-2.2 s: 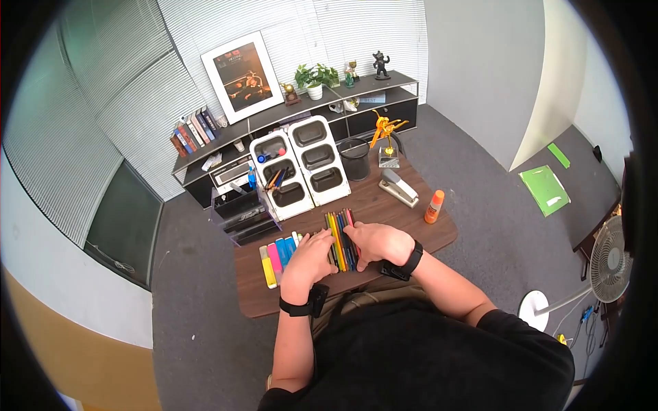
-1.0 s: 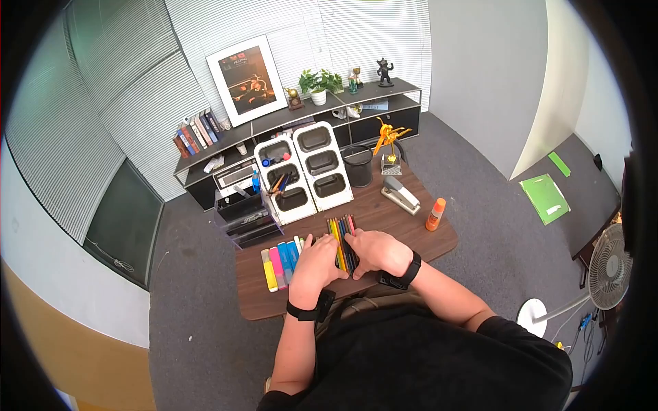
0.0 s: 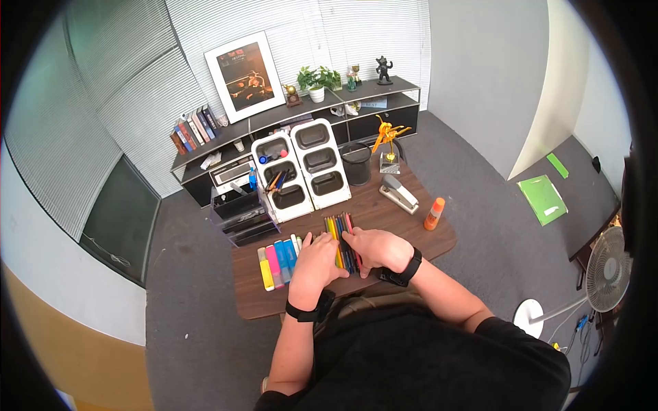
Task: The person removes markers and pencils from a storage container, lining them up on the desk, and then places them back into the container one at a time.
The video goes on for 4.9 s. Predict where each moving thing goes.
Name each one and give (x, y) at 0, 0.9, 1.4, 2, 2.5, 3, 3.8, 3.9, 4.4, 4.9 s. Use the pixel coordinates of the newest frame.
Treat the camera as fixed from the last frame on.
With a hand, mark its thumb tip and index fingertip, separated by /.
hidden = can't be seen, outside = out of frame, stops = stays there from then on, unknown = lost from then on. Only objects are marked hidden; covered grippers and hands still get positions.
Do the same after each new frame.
dark brown pencil: hidden hidden hidden hidden hidden hidden (278, 181) (278, 181) (301, 161) (369, 235)
left hand: (344, 276)/(336, 244) (326, 268)/(324, 237) (327, 270)/(324, 243) (327, 263)/(324, 247) (340, 259)/(335, 248) unknown
right hand: (365, 274)/(351, 241) (364, 272)/(351, 234) (362, 264)/(349, 231) (354, 255)/(344, 227) (339, 232)/(341, 220) unknown

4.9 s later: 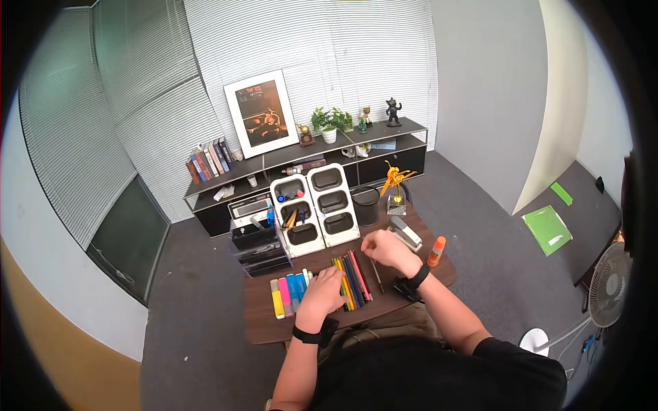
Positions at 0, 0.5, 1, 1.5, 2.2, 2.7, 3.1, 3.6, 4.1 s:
dark brown pencil: (375, 271) (366, 278) (368, 277) (367, 278) (368, 286) (367, 286) (368, 287) hidden hidden
left hand: (346, 300)/(342, 274) (346, 300)/(341, 275) (346, 300)/(349, 275) (367, 311)/(365, 280) (368, 305)/(365, 282) (362, 309)/(364, 284) (363, 307)/(364, 285) (372, 304)/(366, 282) (372, 303)/(366, 281)
right hand: (367, 250)/(364, 248) (363, 263)/(359, 250) (364, 267)/(358, 251) (364, 262)/(357, 249) (361, 265)/(355, 253) stops

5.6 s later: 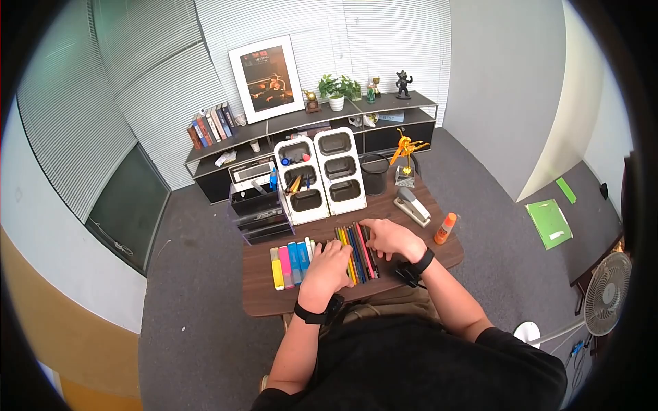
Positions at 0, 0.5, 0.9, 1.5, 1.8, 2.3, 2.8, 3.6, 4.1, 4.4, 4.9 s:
blue pencil: hidden hidden hidden (305, 184) (305, 184) (323, 185) (385, 243) (374, 252) stops
left hand: (348, 285)/(347, 252) (349, 285)/(347, 252) (343, 277)/(342, 248) (335, 266)/(337, 256) (341, 263)/(338, 252) (347, 261)/(337, 250) stops
right hand: (371, 245)/(362, 224) (364, 246)/(361, 224) (360, 249)/(360, 225) (362, 231)/(359, 214) (330, 218)/(320, 203) (335, 183)/(327, 172) (373, 222)/(369, 214) (369, 239)/(364, 218) (369, 230)/(367, 215) (343, 215)/(333, 203) (322, 193)/(307, 179)

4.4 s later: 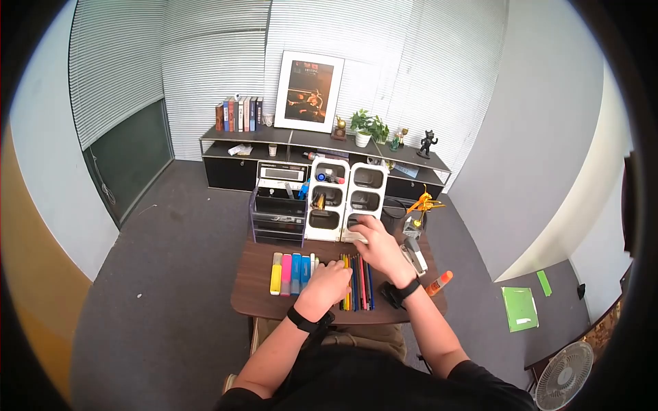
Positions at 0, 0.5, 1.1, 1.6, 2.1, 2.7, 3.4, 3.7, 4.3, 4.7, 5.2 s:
dark blue pencil: hidden (329, 201) (390, 281) (381, 282) (378, 286) stops
left hand: (345, 290)/(345, 277) (348, 290)/(346, 277) (343, 288)/(341, 275) (276, 264)/(267, 257) (272, 269)/(262, 268) (275, 273)/(262, 267) (274, 272)/(261, 268) (276, 276)/(264, 266) (276, 276)/(264, 267) (277, 276)/(264, 267) (271, 274)/(261, 267)
right hand: (358, 244)/(352, 230) (348, 218)/(341, 200) (385, 259)/(383, 260) (377, 267)/(375, 253) (367, 276)/(371, 262) (370, 272)/(372, 261) (362, 273)/(375, 261) (362, 269)/(376, 275) (361, 270)/(374, 277) (360, 270)/(374, 276) (356, 270)/(368, 278)

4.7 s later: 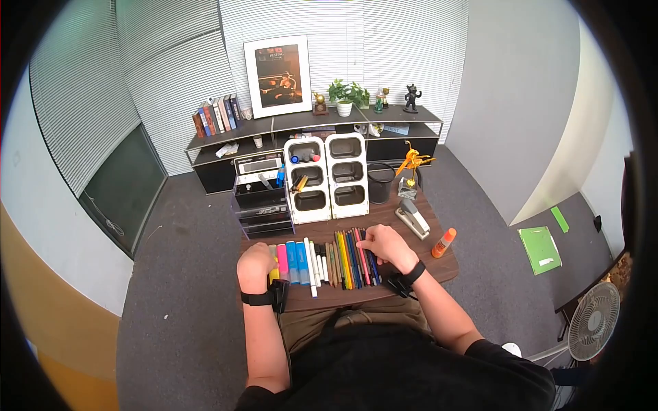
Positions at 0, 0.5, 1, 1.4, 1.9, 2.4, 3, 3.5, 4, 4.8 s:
yellow pencil: (300, 183) (300, 183) (300, 183) (300, 183) (300, 183) (301, 184) (379, 194) (378, 257) (373, 261) (372, 259)
left hand: (277, 267)/(264, 261) (271, 267)/(261, 262) (264, 261)/(253, 264) (267, 263)/(260, 263) (300, 232)/(295, 229) (301, 233)/(296, 230) (314, 225)/(307, 225) (321, 223)/(312, 224) (320, 221)/(311, 221) (304, 224)/(295, 226)
right hand: (358, 244)/(373, 248) (352, 245)/(367, 251) (363, 225)/(374, 232) (366, 242)/(370, 244) (339, 215)/(335, 203) (317, 203)/(306, 191) (380, 188)/(381, 185) (375, 243)/(375, 242) (369, 249)/(370, 244) (318, 207)/(306, 192)

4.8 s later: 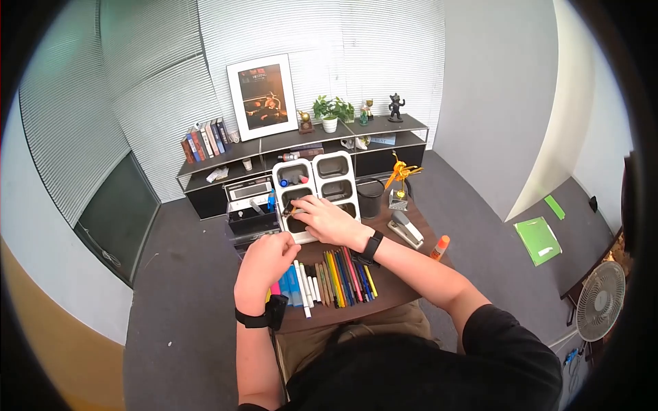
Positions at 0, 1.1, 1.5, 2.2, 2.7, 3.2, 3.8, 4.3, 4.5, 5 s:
orange pencil: (293, 213) (291, 212) (291, 210) (383, 270) (373, 273) stops
black pencil: hidden hidden hidden (290, 207) (290, 207) (290, 207) (288, 210) (315, 197) (361, 205) (378, 271)
right hand: (310, 228)/(297, 215) (315, 226)/(297, 215) (316, 223)/(296, 211) (373, 251)/(372, 247) (365, 255)/(364, 243) (354, 235)/(354, 227) (307, 228)/(292, 215) (323, 202)/(320, 187) (360, 196)/(359, 191) (372, 255)/(373, 252)

